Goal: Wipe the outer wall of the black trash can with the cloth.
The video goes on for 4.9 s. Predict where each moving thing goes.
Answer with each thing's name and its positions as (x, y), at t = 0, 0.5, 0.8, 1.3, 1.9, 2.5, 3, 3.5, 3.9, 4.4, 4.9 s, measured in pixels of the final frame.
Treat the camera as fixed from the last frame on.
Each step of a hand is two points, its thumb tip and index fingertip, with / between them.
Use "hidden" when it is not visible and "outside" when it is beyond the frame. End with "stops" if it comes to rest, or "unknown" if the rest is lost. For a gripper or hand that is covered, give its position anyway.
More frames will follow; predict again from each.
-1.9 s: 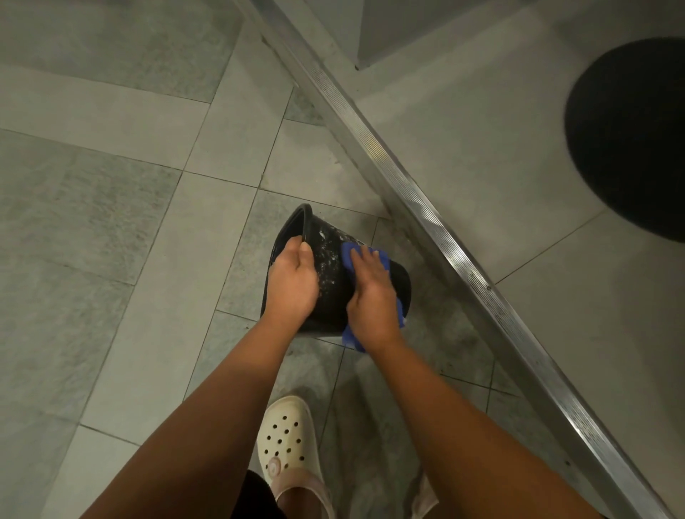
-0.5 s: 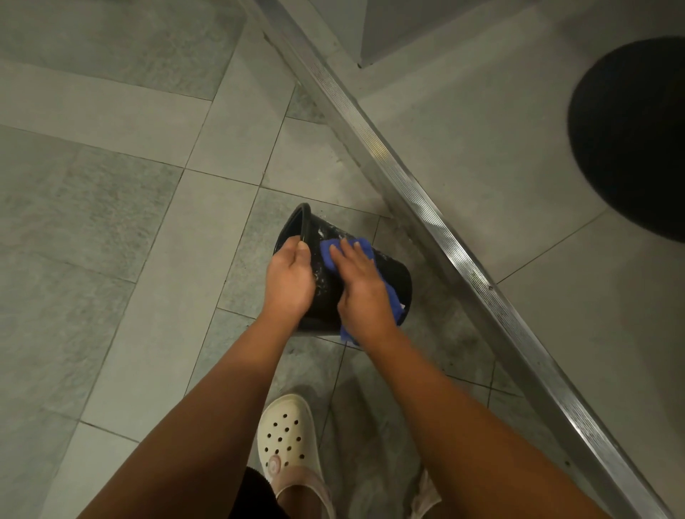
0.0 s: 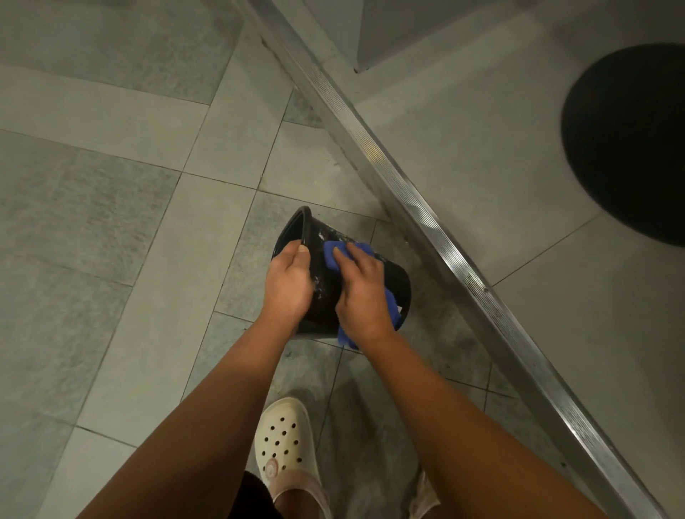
blue cloth: (359, 278) (362, 282) (367, 291) (360, 292) (352, 280) (353, 284) (366, 278) (365, 272) (359, 268) (359, 263) (375, 279)
left hand: (303, 245)/(318, 242) (309, 249)/(329, 250) (302, 248)/(322, 253) (303, 248)/(324, 249) (314, 255)/(335, 249) (307, 249)/(329, 243) (312, 248)/(334, 242) (316, 251)/(333, 246) (312, 249)/(327, 245) (322, 238)/(334, 255) (293, 233)/(308, 253)
right hand: (345, 281)/(338, 246) (353, 291)/(338, 273) (358, 313)/(346, 289) (346, 316)/(340, 280) (341, 300)/(329, 261) (340, 312)/(329, 274) (353, 298)/(349, 256) (351, 280)/(349, 241) (345, 279)/(342, 237) (350, 274)/(350, 232) (386, 286)/(384, 250)

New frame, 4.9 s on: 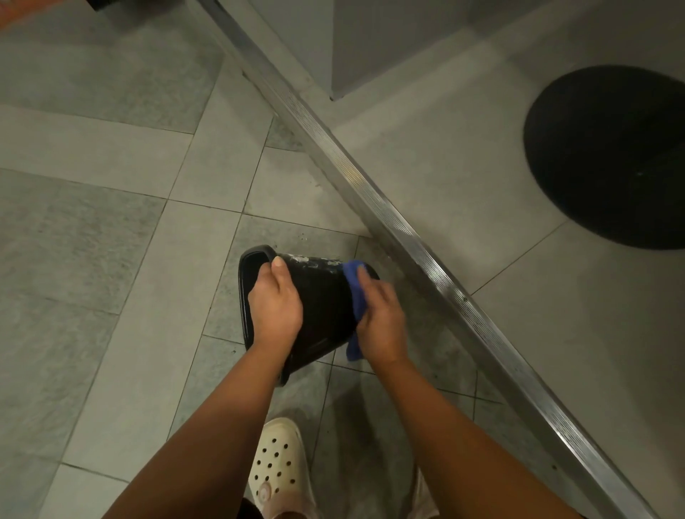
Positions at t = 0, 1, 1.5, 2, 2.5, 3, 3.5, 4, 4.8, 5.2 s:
blue cloth: (356, 294) (373, 266) (356, 289) (345, 286) (360, 281) (374, 294) (337, 309) (322, 306) (365, 297) (361, 297)
left hand: (275, 255)/(290, 273) (273, 255)/(290, 269) (272, 256)/(291, 273) (271, 261)/(288, 280) (282, 263)/(295, 280) (288, 266)/(297, 283) (281, 265)/(293, 284) (280, 267)/(292, 285) (284, 265)/(270, 249) (278, 254)/(255, 241)
right hand: (367, 301)/(364, 267) (394, 262)/(383, 258) (340, 310)/(350, 288) (337, 308)/(336, 285) (356, 290)/(364, 270) (372, 305)/(380, 287) (329, 328)/(335, 303) (316, 322)/(320, 296) (356, 309)/(367, 289) (352, 306)/(362, 288)

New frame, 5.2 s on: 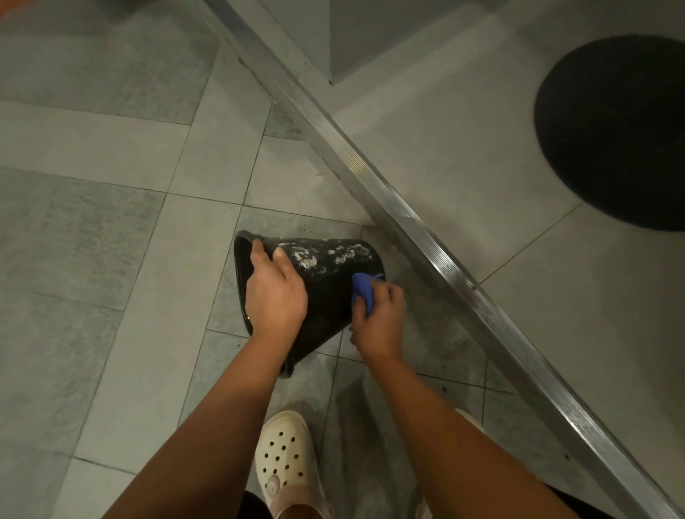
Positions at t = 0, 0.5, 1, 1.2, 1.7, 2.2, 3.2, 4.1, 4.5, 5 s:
black trash can: (310, 295) (297, 291) (293, 292) (292, 292) (289, 287) (288, 289) (290, 285) (286, 286) (288, 286) (289, 292)
blue cloth: (365, 289) (348, 311) (352, 308) (359, 296) (354, 294) (345, 299) (367, 285) (347, 299) (346, 297) (331, 297)
left hand: (277, 246)/(253, 233) (284, 242)/(261, 221) (258, 249)/(271, 265) (250, 254)/(266, 265) (260, 257)/(268, 250) (259, 260)/(266, 253) (264, 254)/(266, 249) (257, 254)/(258, 248) stops
right hand: (356, 298)/(366, 279) (342, 322)/(354, 302) (347, 317)/(355, 297) (355, 302)/(365, 283) (352, 297)/(358, 281) (344, 305)/(346, 287) (365, 287)/(367, 266) (351, 310)/(346, 290) (352, 308)/(345, 286) (340, 311)/(330, 289)

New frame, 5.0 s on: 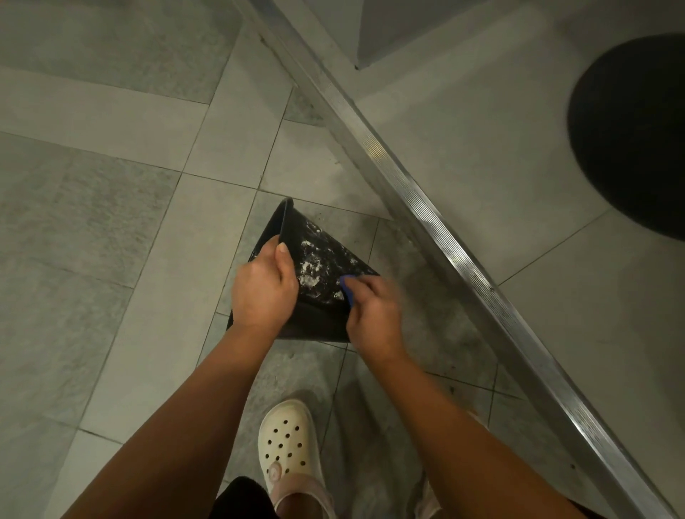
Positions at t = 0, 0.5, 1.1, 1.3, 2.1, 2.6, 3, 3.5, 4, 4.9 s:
black trash can: (306, 280) (309, 280) (309, 280) (312, 281) (313, 277) (309, 279) (314, 278) stops
blue cloth: (348, 288) (347, 290) (357, 279) (346, 302) (359, 290) (353, 281) (324, 273) (347, 279) (335, 284) (348, 271)
left hand: (277, 241)/(277, 236) (296, 243)/(294, 237) (287, 243)/(288, 240) (293, 242)/(291, 239) (295, 236)/(291, 227) (284, 237)/(289, 237) (291, 239)/(299, 236) (297, 242)/(306, 233) (303, 245)/(308, 233) (301, 250)/(309, 237)
right hand: (355, 303)/(347, 280) (350, 298)/(346, 283) (360, 286)/(357, 267) (350, 310)/(352, 290) (362, 298)/(360, 287) (354, 293)/(351, 277) (336, 282)/(324, 262) (351, 291)/(343, 267) (345, 293)/(331, 271) (351, 277)/(342, 252)

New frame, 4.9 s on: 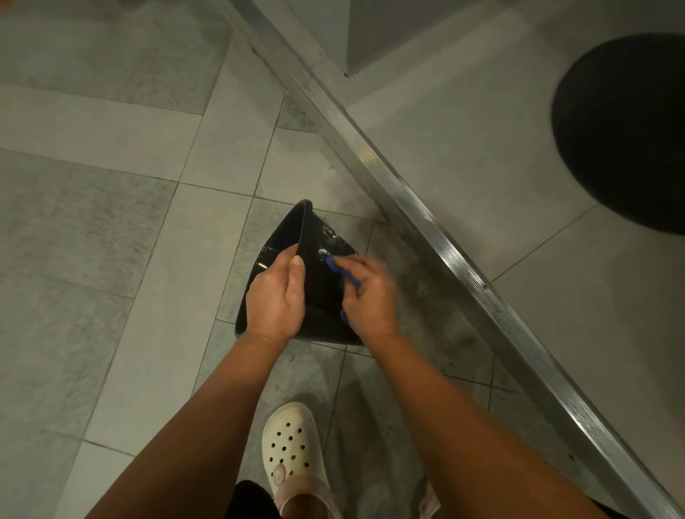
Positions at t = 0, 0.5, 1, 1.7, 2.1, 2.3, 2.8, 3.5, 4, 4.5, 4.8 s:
blue cloth: (344, 274) (328, 287) (329, 280) (337, 281) (349, 305) (332, 281) (341, 271) (333, 279) (336, 278) (331, 286) (339, 285)
left hand: (297, 255)/(305, 243) (297, 239)/(313, 264) (286, 242)/(303, 258) (297, 240)/(315, 261) (291, 242)/(312, 252) (299, 240)/(318, 252) (297, 243)/(310, 256) (292, 245)/(303, 259) (299, 243)/(313, 256) (294, 248)/(307, 264) (282, 247)/(296, 262)
right hand: (346, 280)/(337, 256) (322, 314)/(306, 289) (322, 300)/(304, 282) (337, 305)/(328, 271) (344, 328)/(336, 297) (328, 303)/(314, 278) (343, 292)/(335, 257) (337, 301)/(327, 271) (343, 300)/(331, 269) (316, 308)/(305, 280) (330, 312)/(323, 277)

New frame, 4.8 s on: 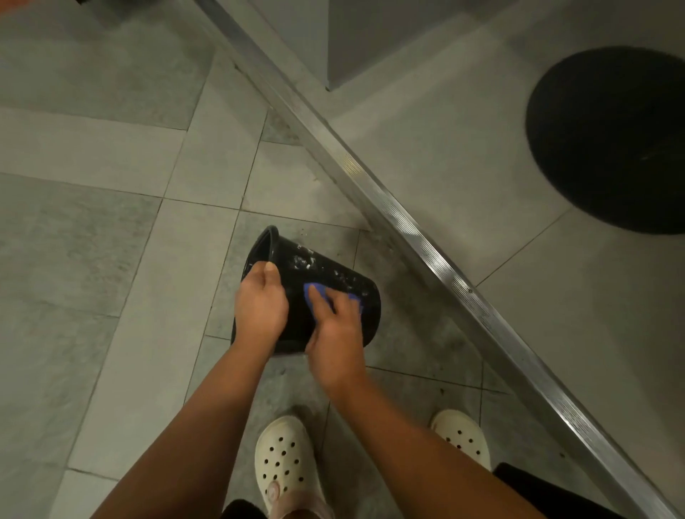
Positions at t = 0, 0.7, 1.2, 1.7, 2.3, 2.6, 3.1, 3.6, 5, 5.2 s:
blue cloth: (326, 295) (346, 290) (358, 309) (348, 301) (361, 285) (349, 294) (358, 285) (343, 277) (318, 294) (339, 272)
left hand: (267, 261)/(282, 274) (270, 262)/(268, 257) (275, 262)/(272, 254) (277, 263)/(273, 253) (273, 266)/(271, 254) (283, 267)/(280, 255) (290, 268)/(288, 254) (282, 268)/(278, 253) (288, 267)/(299, 261) (288, 268)/(296, 259)
right hand: (318, 323)/(310, 288) (337, 311)/(339, 273) (343, 335)/(355, 294) (339, 326)/(345, 286) (360, 309)/(364, 270) (343, 318)/(346, 278) (356, 309)/(359, 269) (346, 300)/(348, 260) (315, 328)/(315, 283) (337, 300)/(341, 259)

